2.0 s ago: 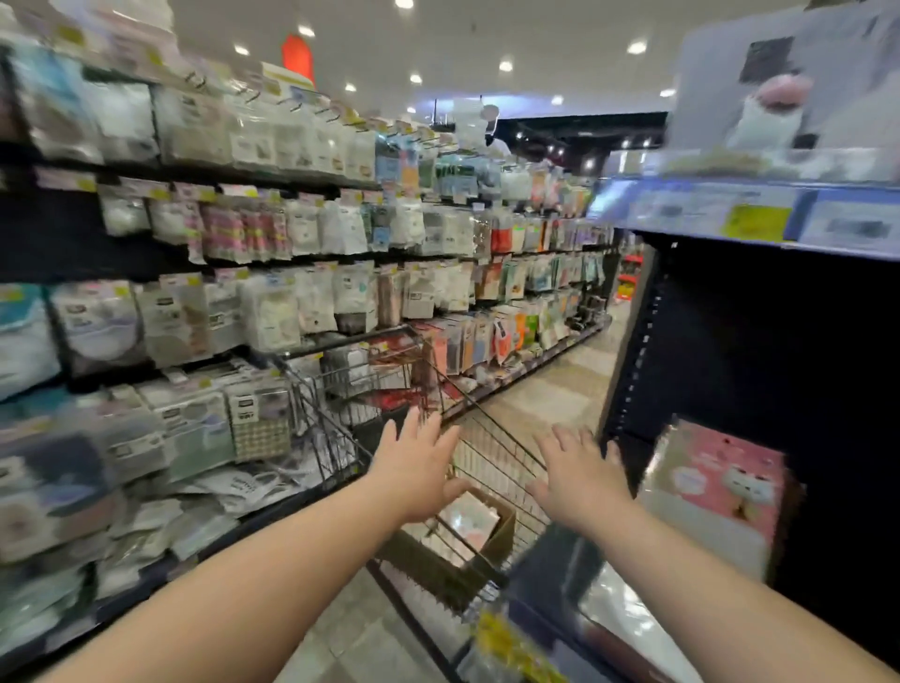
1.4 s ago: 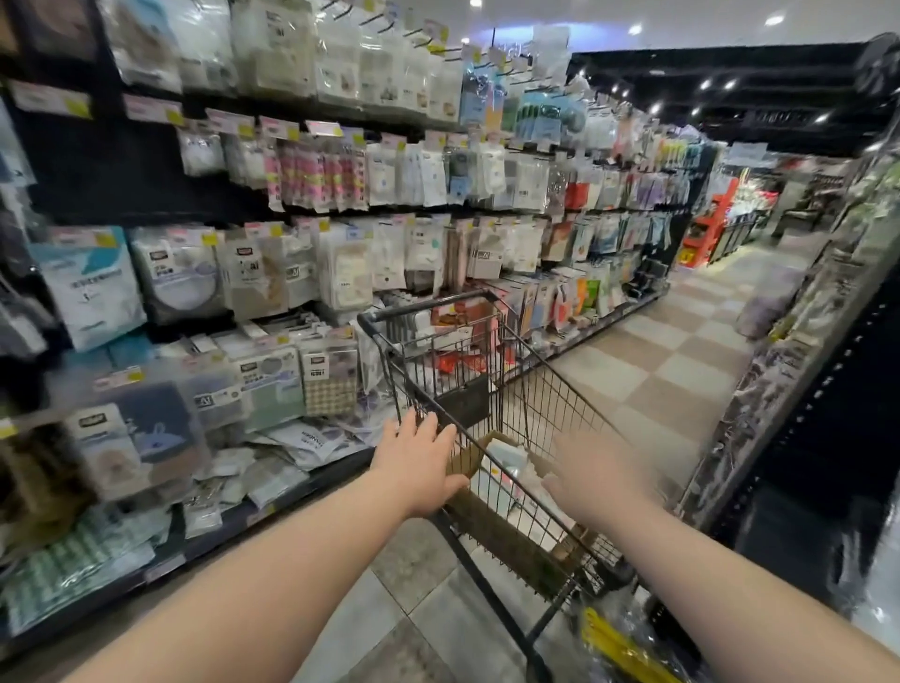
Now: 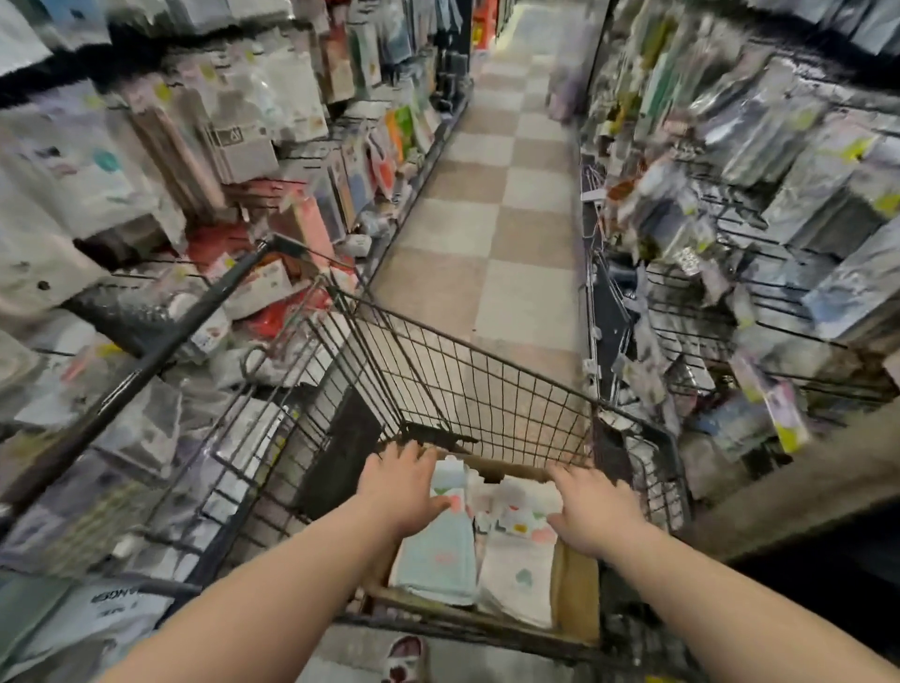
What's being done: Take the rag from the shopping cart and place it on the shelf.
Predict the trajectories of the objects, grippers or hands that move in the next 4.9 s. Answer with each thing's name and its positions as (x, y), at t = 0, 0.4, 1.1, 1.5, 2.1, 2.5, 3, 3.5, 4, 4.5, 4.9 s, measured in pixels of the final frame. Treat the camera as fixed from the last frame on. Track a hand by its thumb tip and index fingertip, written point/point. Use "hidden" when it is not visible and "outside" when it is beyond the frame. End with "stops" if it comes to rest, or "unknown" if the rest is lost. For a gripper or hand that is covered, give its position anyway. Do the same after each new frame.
pale teal rag pack: (439, 532) (439, 532) (436, 534) (440, 537) (448, 491) (467, 429) (528, 383) (805, 646) hidden hidden hidden
cream rag pack with mushroom: (519, 552) (519, 552) (521, 559) (522, 562) (519, 509) (540, 457) (634, 436) outside hidden hidden hidden
left hand: (455, 491)/(434, 438) (432, 509)/(422, 473) (430, 518)/(412, 507) (428, 509)/(408, 507) (442, 483)/(441, 477) (455, 431)/(458, 418) (511, 371)/(518, 361) (801, 618)/(825, 601) unknown
right hand: (545, 508)/(548, 461) (527, 528)/(537, 501) (533, 535)/(549, 530) (534, 530)/(552, 532) (530, 486)/(537, 492) (549, 440)/(557, 443) (666, 419)/(666, 423) outside unknown

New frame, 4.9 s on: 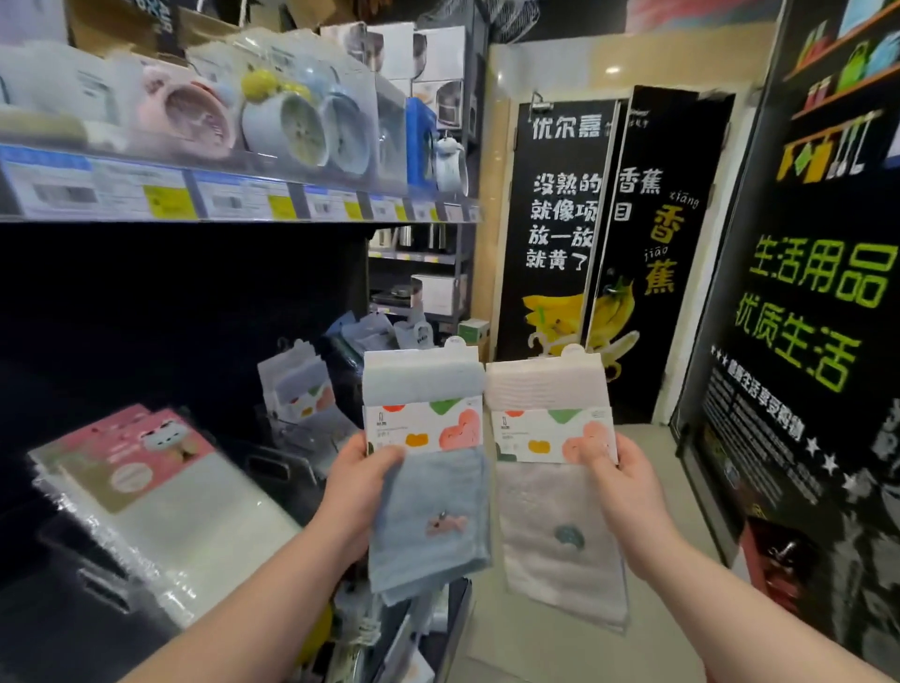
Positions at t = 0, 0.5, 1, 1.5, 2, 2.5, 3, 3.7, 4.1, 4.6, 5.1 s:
pale teal rag pack: (427, 468) (433, 411) (421, 393) (369, 401) (332, 414) (330, 419) hidden hidden hidden hidden hidden
cream rag pack with mushroom: (557, 486) (533, 394) (507, 365) (442, 345) (399, 342) (383, 347) (343, 400) (346, 411) (337, 408) stops
left hand: (403, 451)/(404, 433) (412, 398)/(417, 382) (397, 384)/(399, 368) (340, 387)/(341, 373) (303, 408)/(310, 393) (320, 392)/(278, 374) (309, 428)/(276, 418) (317, 429)/(277, 412) (304, 382)/(257, 364) (302, 424)/(240, 412) (223, 650)/(85, 681)
right hand: (580, 429)/(573, 438) (537, 359)/(532, 364) (496, 346)/(494, 346) (431, 328)/(432, 327) (388, 328)/(390, 330) (365, 333)/(360, 329) (326, 384)/(319, 383) (330, 385)/(325, 369) (329, 358)/(300, 331) (318, 400)/(275, 374) (245, 553)/(171, 523)

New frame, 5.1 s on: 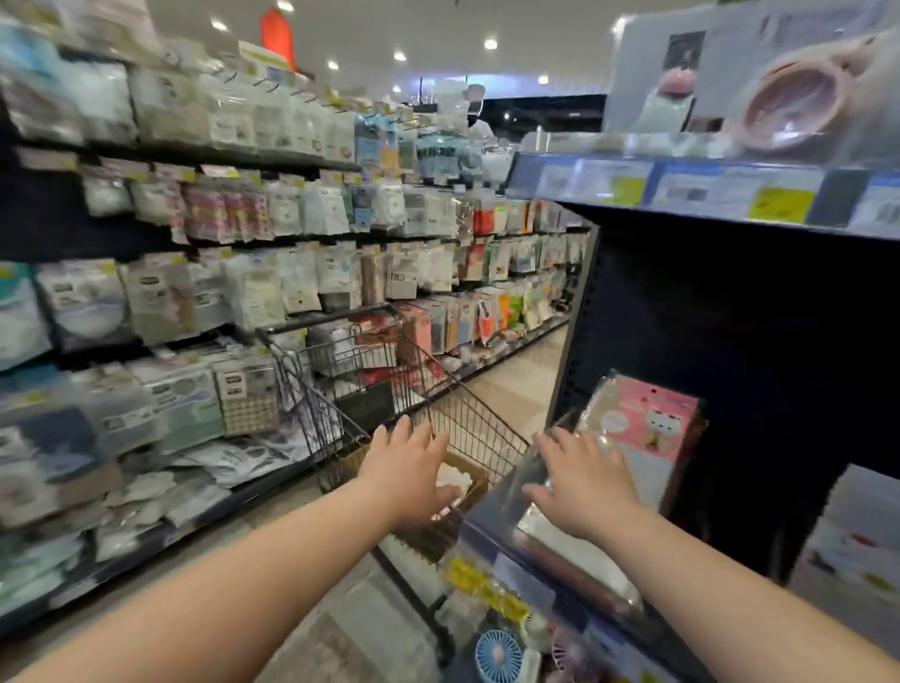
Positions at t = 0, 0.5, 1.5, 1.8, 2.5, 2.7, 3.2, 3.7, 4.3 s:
cream rag pack with mushroom: hidden hidden (396, 467) (396, 467) (396, 467) (396, 467) (395, 473) (392, 479) (404, 440)
cream rag pack with mushroom: hidden hidden (428, 491) (428, 491) (428, 491) (428, 491) (429, 498) (427, 506) (432, 457)
left hand: (461, 482)/(448, 422) (295, 465)/(290, 417) (362, 388)/(365, 367) (385, 390)/(391, 374) (392, 418)/(402, 411) (392, 434)/(402, 426) (396, 468)/(395, 460) (397, 464)/(391, 463) (403, 434)/(405, 434)
right hand: (520, 475)/(533, 423) (343, 464)/(365, 425) (391, 390)/(410, 377) (415, 393)/(434, 383) (428, 432)/(445, 435) (433, 451)/(447, 454) (436, 494)/(452, 497) (442, 496)/(457, 507) (439, 449)/(444, 461)

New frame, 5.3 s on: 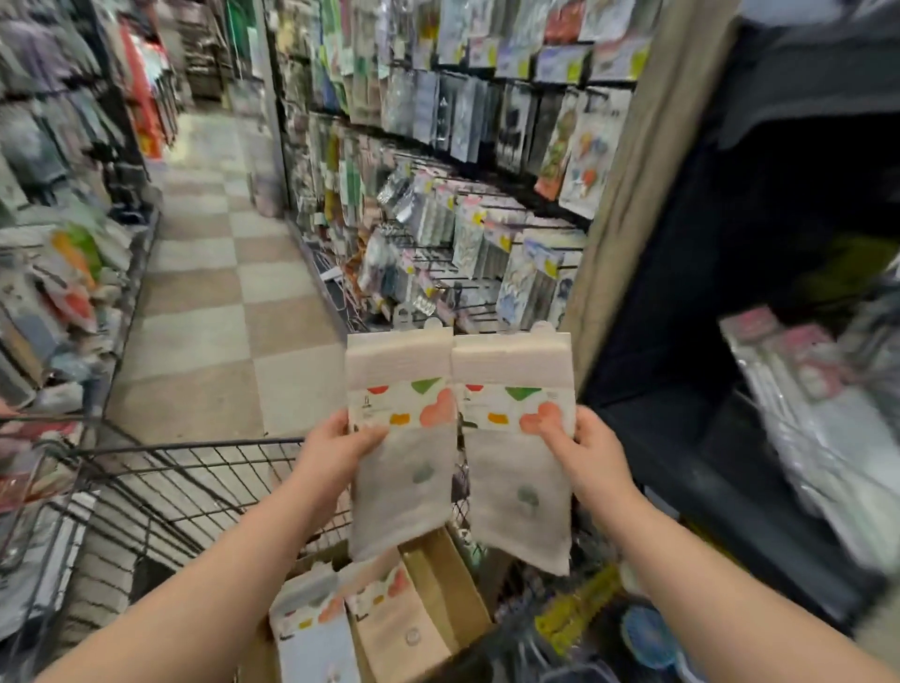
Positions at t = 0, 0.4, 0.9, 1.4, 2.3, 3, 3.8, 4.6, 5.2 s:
cream rag pack with mushroom: (402, 439) (676, 536) outside outside outside outside outside hidden hidden
cream rag pack with mushroom: (516, 448) outside hidden outside outside outside outside outside outside
left hand: (384, 428)/(386, 414) (657, 525)/(659, 493) outside outside outside outside outside/(882, 343) outside/(859, 369) outside/(885, 347)
right hand: (540, 403)/(535, 409) outside unknown

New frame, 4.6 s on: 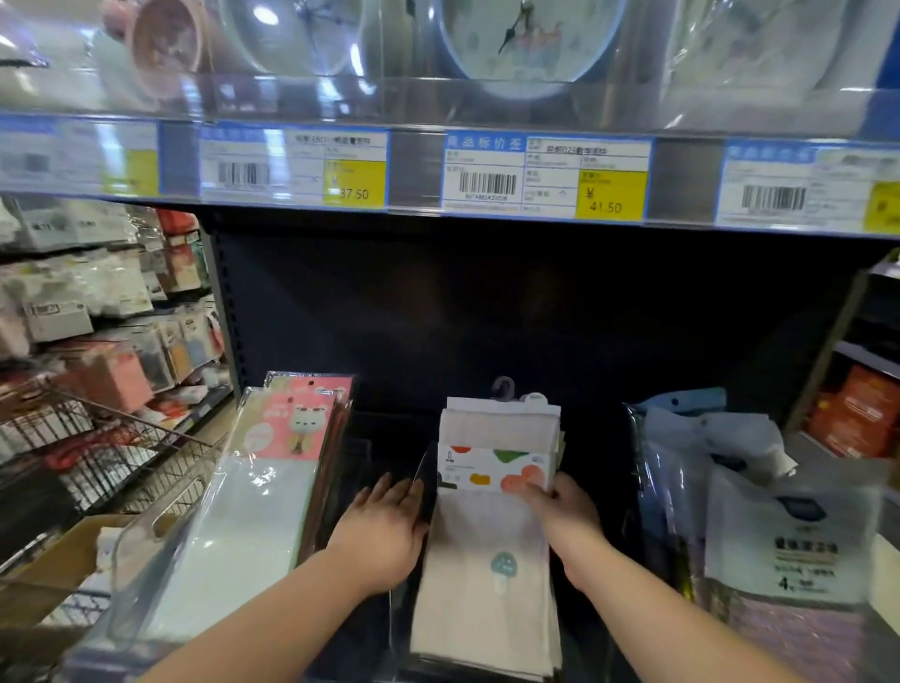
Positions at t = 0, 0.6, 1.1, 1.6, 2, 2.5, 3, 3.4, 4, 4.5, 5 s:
cream rag pack with mushroom: (491, 535) (487, 504) stops
left hand: (427, 514)/(418, 472) (433, 497)/(416, 445) (333, 492)/(296, 433) (28, 617)/outside outside outside outside outside (23, 510)/(40, 503) (75, 542)/(81, 541) (106, 569)/(99, 567)
right hand: (506, 483)/(517, 478) (539, 448)/(561, 398) (396, 486)/(395, 410) (115, 575)/(136, 488) outside outside outside (13, 489)/(63, 462) (84, 509)/(125, 496) (136, 541)/(166, 536) (166, 572)/(190, 571)

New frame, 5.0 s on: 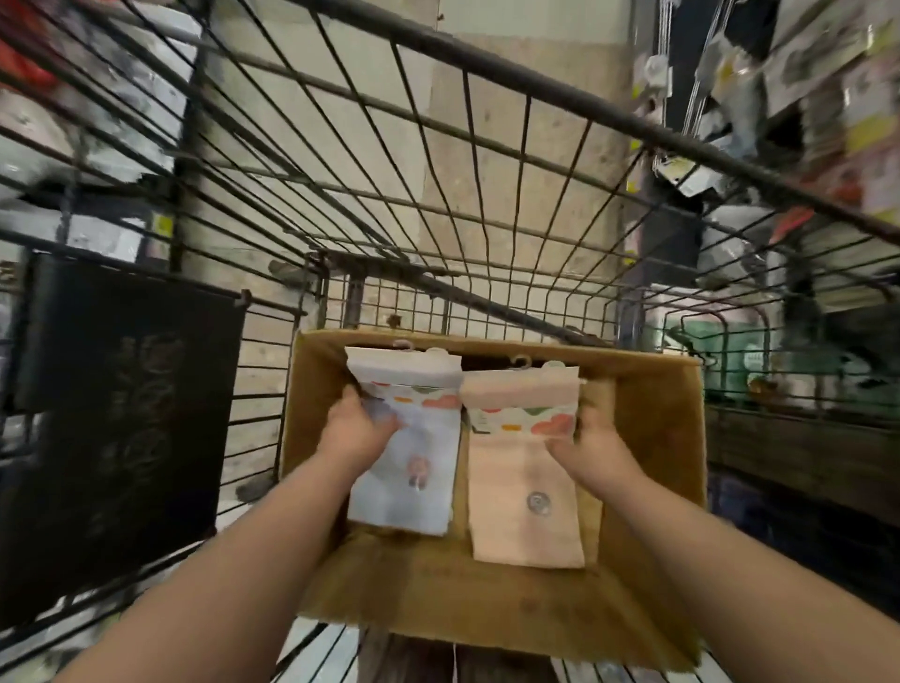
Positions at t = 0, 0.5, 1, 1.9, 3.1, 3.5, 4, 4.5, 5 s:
peach rag pack: (523, 466) (527, 468) (550, 475) hidden hidden hidden hidden hidden hidden
left hand: (401, 416)/(362, 387) (393, 425)/(375, 409) (373, 436)/(376, 412) unknown
right hand: (540, 436)/(559, 408) (544, 435)/(559, 423) (600, 491)/(599, 475) unknown

